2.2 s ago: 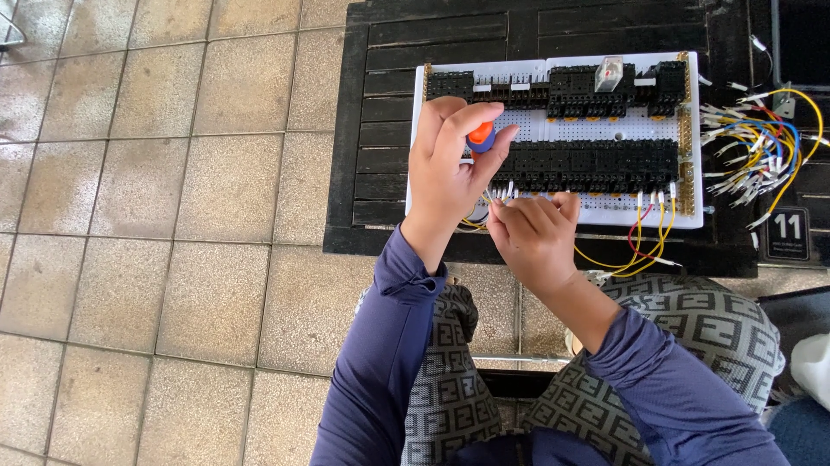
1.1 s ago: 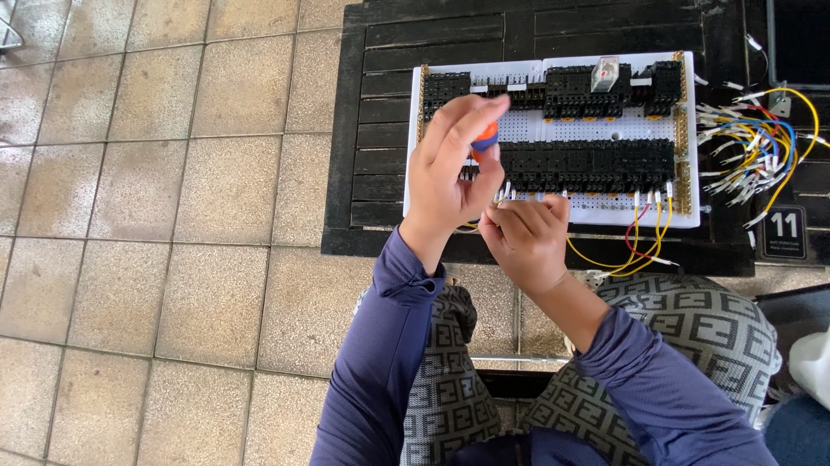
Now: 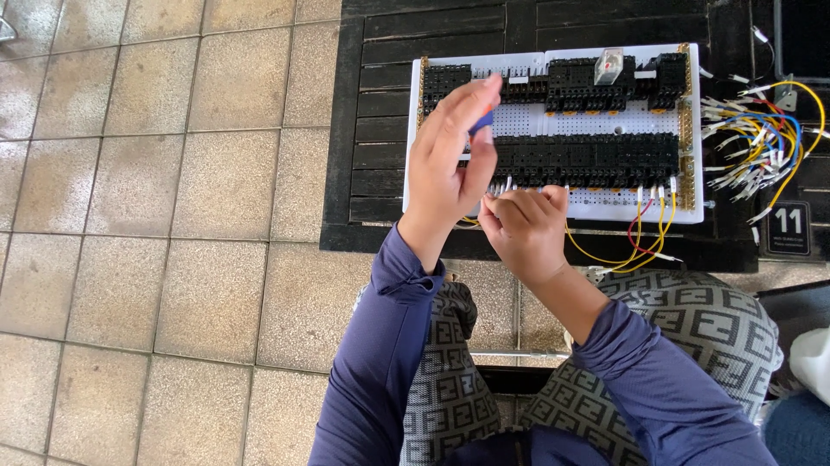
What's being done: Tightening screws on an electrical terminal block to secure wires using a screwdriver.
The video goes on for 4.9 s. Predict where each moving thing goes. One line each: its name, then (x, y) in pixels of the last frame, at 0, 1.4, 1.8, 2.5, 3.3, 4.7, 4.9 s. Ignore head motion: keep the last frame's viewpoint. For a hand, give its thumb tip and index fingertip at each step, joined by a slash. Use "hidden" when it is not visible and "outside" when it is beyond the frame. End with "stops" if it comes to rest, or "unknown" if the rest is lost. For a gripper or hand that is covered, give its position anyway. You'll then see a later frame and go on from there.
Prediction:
blue and orange screwdriver: (481, 124) (477, 119) (476, 114) (473, 116) (483, 112) (480, 121) (501, 139)
short white wire: (484, 198) (484, 193) (483, 192) (483, 194) (484, 194) (511, 207) (520, 202)
left hand: (483, 124)/(495, 87) (479, 120)/(482, 73) (472, 117)/(468, 69) (478, 124)/(473, 72) (488, 123)/(490, 76) (491, 134)/(493, 96) (502, 149)/(504, 112)
right hand: (491, 192)/(497, 216) (491, 193)/(499, 212) (491, 193)/(497, 209) (490, 193)/(498, 211) (492, 193)/(500, 213) (515, 215)/(522, 206) (510, 206)/(522, 203)

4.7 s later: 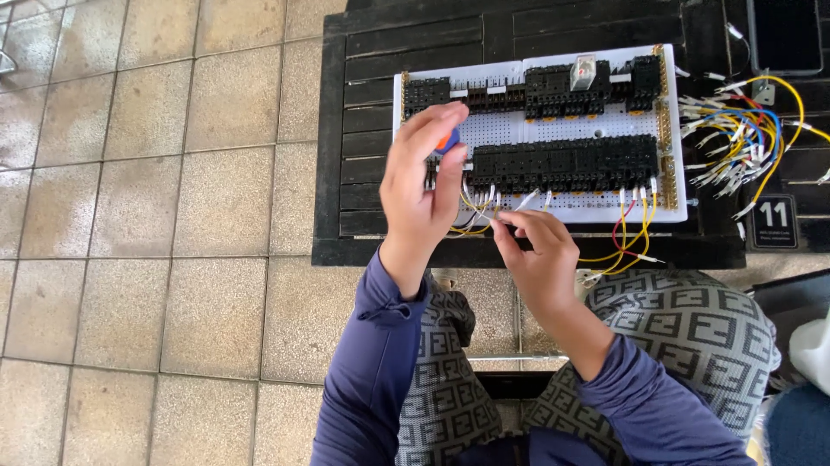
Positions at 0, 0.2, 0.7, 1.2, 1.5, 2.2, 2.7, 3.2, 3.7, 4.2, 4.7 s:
blue and orange screwdriver: (447, 140) (468, 156) (489, 156) (489, 159) (486, 161) (492, 163) (482, 161) (483, 163) (482, 163) (492, 162) (502, 145)
left hand: (460, 151)/(456, 116) (471, 165)/(467, 130) (494, 163)/(494, 128) (496, 165)/(499, 131) (499, 168)/(499, 134) (499, 167)/(500, 135) (494, 166)/(491, 134) (498, 167)/(494, 137) (496, 167)/(492, 138) (503, 168)/(502, 136) (519, 141)/(520, 111)
right hand: (498, 223)/(504, 215) (493, 215)/(504, 212) (512, 201)/(522, 195) (506, 209)/(508, 205) (514, 208)/(511, 210) (508, 206)/(506, 205) (510, 206)/(521, 207) (507, 208)/(522, 212) (508, 205)/(523, 205) (509, 202)/(521, 200) (502, 205)/(520, 196)

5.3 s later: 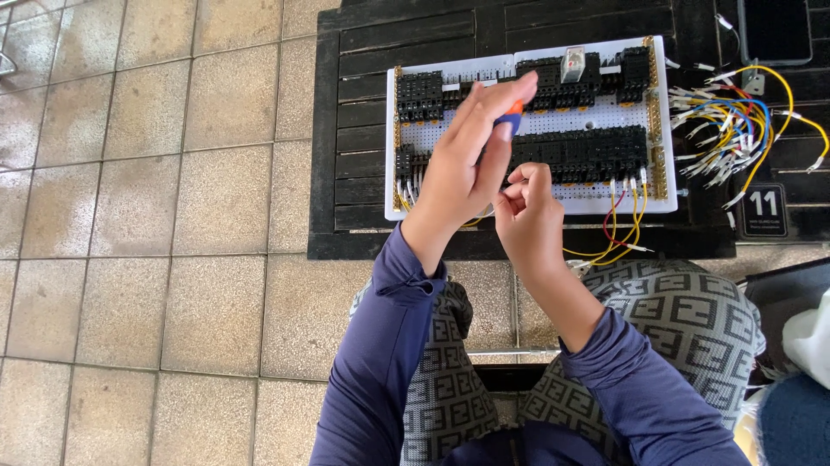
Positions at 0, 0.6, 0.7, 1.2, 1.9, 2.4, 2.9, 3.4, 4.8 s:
blue and orange screwdriver: (510, 120) (504, 131) (503, 129) (508, 129) (497, 125) (510, 133) (502, 123) (501, 133) (480, 139)
left hand: (505, 125)/(529, 87) (515, 130)/(521, 103) (497, 127)/(516, 96) (516, 127)/(524, 95) (504, 132)/(509, 84) (524, 137)/(534, 87) (517, 135)/(527, 89) (513, 141)/(514, 101) (484, 157)/(501, 126)
right hand: (498, 197)/(516, 183) (494, 197)/(513, 180) (493, 196)/(511, 182) (497, 197)/(513, 181) (498, 195)/(509, 176) (499, 199)/(510, 176) (574, 181)/(570, 160) (687, 126)/(692, 108) (501, 197)/(499, 183)

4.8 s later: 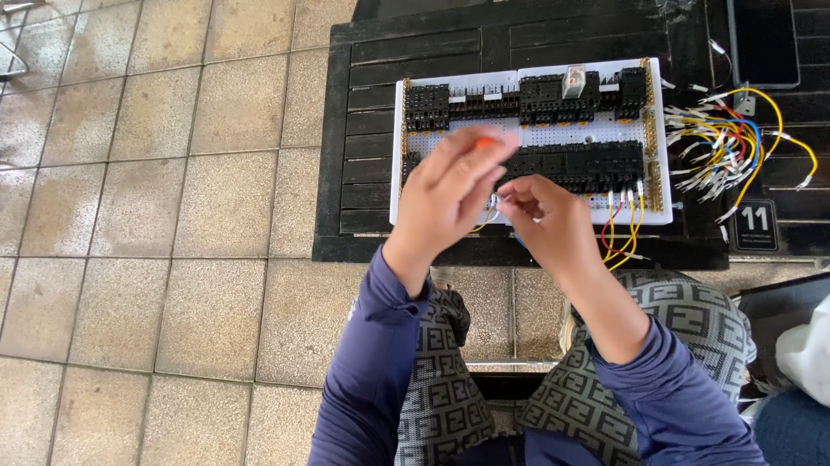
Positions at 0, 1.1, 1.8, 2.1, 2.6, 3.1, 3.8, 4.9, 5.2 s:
blue and orange screwdriver: (488, 146) (452, 143) (444, 136) (447, 137) (439, 143) (448, 146) (443, 136) stops
short blue wire: (516, 237) (469, 219) (500, 218) (497, 220) (477, 216) (483, 217) (491, 218) (480, 212) (476, 212)
left hand: (491, 164)/(508, 134) (473, 146)/(454, 105) (460, 141)/(448, 103) (460, 144)/(455, 108) (453, 146)/(451, 102) (474, 145)/(461, 106) (452, 149)/(447, 99) (468, 139)/(456, 107) (464, 140)/(454, 105)
right hand: (504, 204)/(502, 191) (474, 226)/(470, 222) (483, 200)/(478, 194) (479, 203)/(476, 205) (479, 203)/(477, 211) (482, 205)/(480, 217) (481, 203)/(480, 198) (476, 202)/(477, 189) (481, 196)/(479, 204)

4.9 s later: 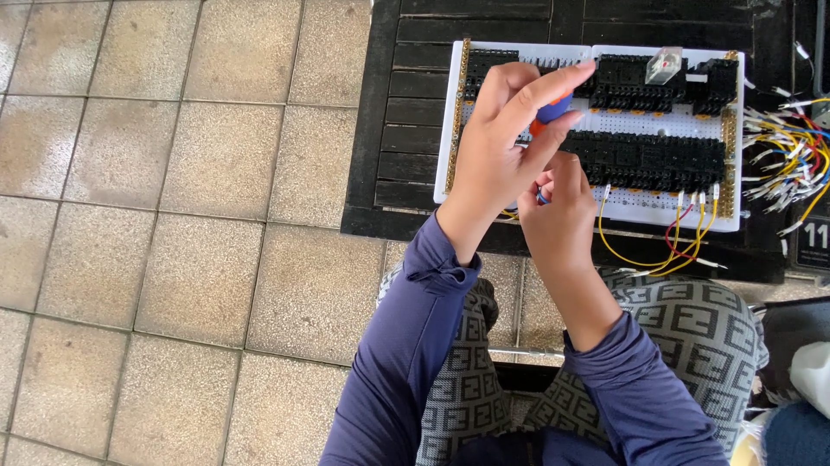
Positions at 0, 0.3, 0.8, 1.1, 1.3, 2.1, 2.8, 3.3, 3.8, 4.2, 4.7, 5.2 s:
blue and orange screwdriver: (551, 111) (553, 111) (553, 111) (549, 112) (547, 112) (555, 103) (568, 111) (563, 105) (565, 98) (583, 87) (574, 102) (585, 109)
left hand: (570, 114)/(579, 72) (569, 114)/(579, 70) (572, 116)/(581, 71) (573, 115)/(580, 72) (571, 113)/(580, 71) (559, 115)/(579, 64) (585, 112)/(586, 74) (559, 106)/(583, 67) (576, 108)/(582, 64) (576, 100)/(604, 61) (589, 111)/(595, 74) (598, 105)/(616, 63)
right hand: (535, 187)/(543, 173) (542, 181)/(544, 189) (535, 178)/(539, 180) (540, 182)/(548, 183) (543, 183)/(543, 196) (546, 184)/(547, 200) (539, 181)/(544, 197) (531, 176)/(538, 187) (528, 173)/(538, 190) (534, 178)/(538, 192) (533, 182)/(545, 198) (545, 192)/(549, 201)

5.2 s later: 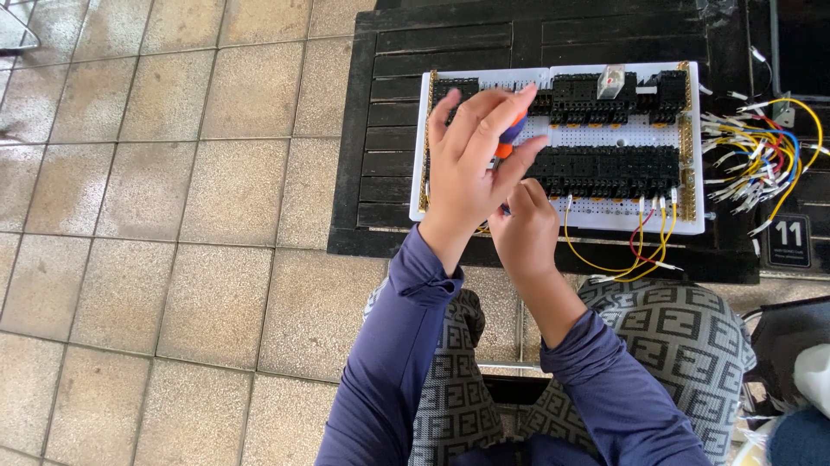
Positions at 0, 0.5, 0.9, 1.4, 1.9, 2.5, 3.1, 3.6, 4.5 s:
blue and orange screwdriver: (511, 131) (503, 119) (491, 136) (520, 173) (524, 174) (526, 161) (533, 155) (533, 156) (535, 146)
short blue wire: (504, 208) (517, 214) (526, 206) (528, 209) (531, 205) (531, 219) (528, 220) (528, 218) (524, 214)
left hand: (525, 126)/(528, 90) (511, 128)/(511, 80) (501, 148)/(486, 97) (527, 181)/(534, 142) (529, 179)/(544, 144) (532, 170)/(535, 131) (539, 165)/(550, 131) (539, 167)/(552, 135) (544, 158)/(551, 116)
right hand: (513, 206)/(514, 214) (535, 220)/(539, 222) (544, 211)/(551, 200) (543, 199)/(560, 178) (547, 190)/(551, 183) (543, 209)/(542, 204) (543, 215)/(541, 212) (540, 213)/(538, 210) (541, 208)/(541, 205)

